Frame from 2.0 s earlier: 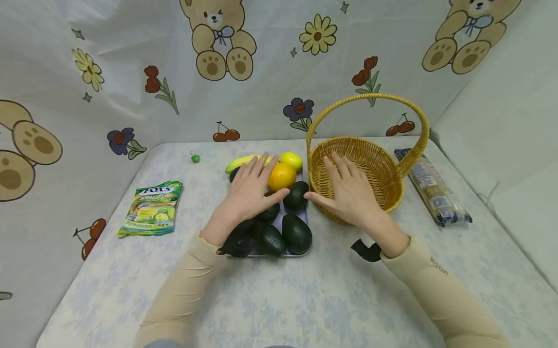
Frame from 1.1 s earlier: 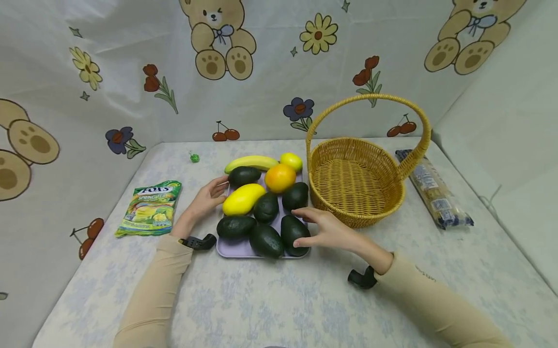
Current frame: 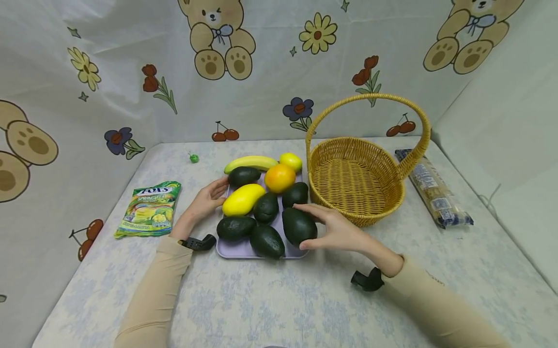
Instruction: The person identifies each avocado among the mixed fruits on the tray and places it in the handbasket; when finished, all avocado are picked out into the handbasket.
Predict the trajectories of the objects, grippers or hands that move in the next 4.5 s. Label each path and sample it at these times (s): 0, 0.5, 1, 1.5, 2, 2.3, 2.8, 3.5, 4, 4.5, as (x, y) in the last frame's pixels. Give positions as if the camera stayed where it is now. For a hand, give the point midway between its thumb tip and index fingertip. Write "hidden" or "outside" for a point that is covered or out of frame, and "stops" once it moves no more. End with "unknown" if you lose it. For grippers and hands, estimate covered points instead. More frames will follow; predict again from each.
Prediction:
dark green avocado: (299, 227) (338, 185) (344, 188) (338, 195) (336, 198) stops
right hand: (302, 226) (341, 185) (347, 186) (341, 193) (339, 197) (339, 198) (342, 194) (324, 188) (279, 227) (273, 236)

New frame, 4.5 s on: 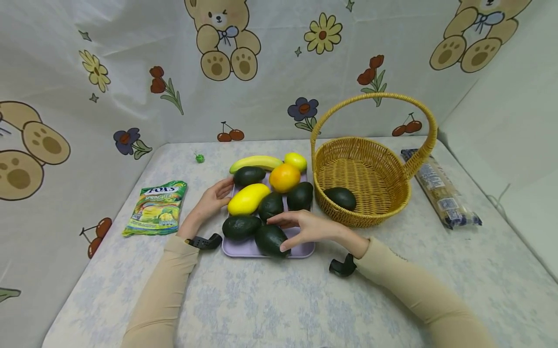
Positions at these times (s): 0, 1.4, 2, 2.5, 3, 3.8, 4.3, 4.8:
dark green avocado: (272, 241) (352, 178) (366, 186) (367, 197) stops
right hand: (278, 235) (361, 178) (373, 186) (373, 194) (371, 189) (256, 211) (238, 224) (238, 230)

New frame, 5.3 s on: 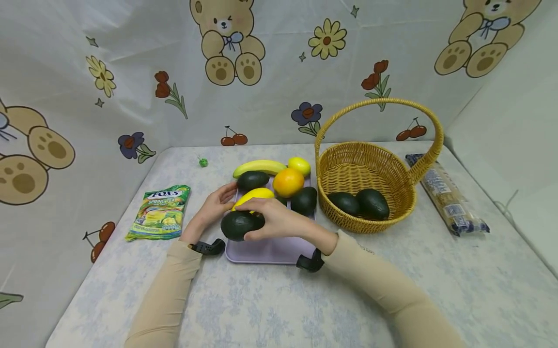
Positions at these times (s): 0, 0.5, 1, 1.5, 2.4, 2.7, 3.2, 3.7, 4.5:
dark green avocado: (242, 225) (279, 192) (339, 171) (342, 171) (336, 181) (337, 184) stops
right hand: (244, 224) (285, 192) (344, 169) (347, 167) (341, 178) (341, 180) (343, 174) (335, 172) (275, 205)

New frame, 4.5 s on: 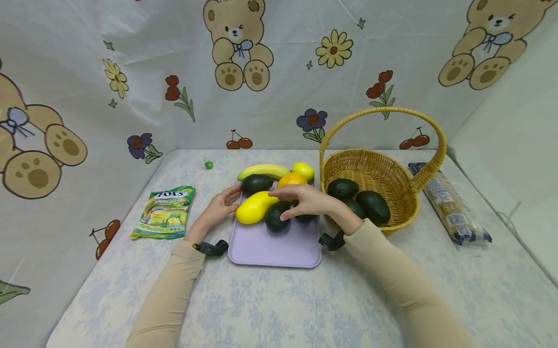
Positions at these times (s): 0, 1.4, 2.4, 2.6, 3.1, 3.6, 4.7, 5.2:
dark green avocado: (278, 217) (272, 222) (359, 160) (355, 157) (347, 166) (341, 174) stops
right hand: (279, 207) (274, 222) (364, 156) (359, 155) (350, 163) (346, 168) (327, 176) (300, 200)

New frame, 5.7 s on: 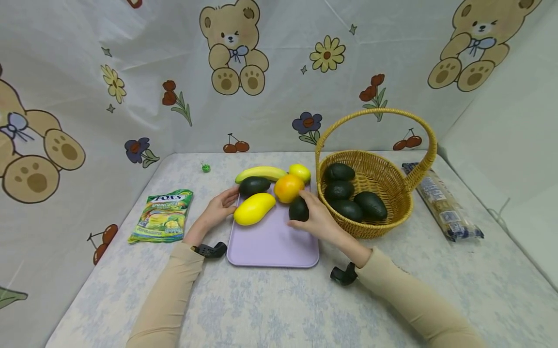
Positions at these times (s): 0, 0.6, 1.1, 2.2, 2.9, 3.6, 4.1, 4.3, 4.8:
dark green avocado: (300, 210) (291, 227) (290, 227) (372, 205) (373, 205) (366, 202) stops
right hand: (297, 207) (290, 223) (289, 225) (376, 202) (375, 205) (368, 192) (297, 170) (272, 166) (252, 168)

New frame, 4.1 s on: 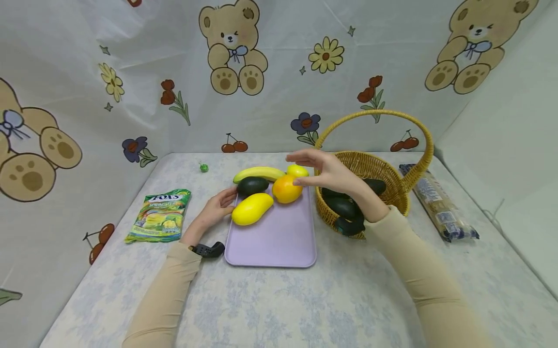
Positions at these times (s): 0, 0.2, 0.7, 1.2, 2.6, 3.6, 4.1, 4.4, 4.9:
dark green avocado: (253, 186) (253, 186) (253, 186) (253, 187) (258, 156) (373, 202) (376, 210) stops
right hand: (296, 170) (271, 166) (250, 168) (249, 178) (260, 153) (378, 198) (383, 207) (380, 209) (378, 211)

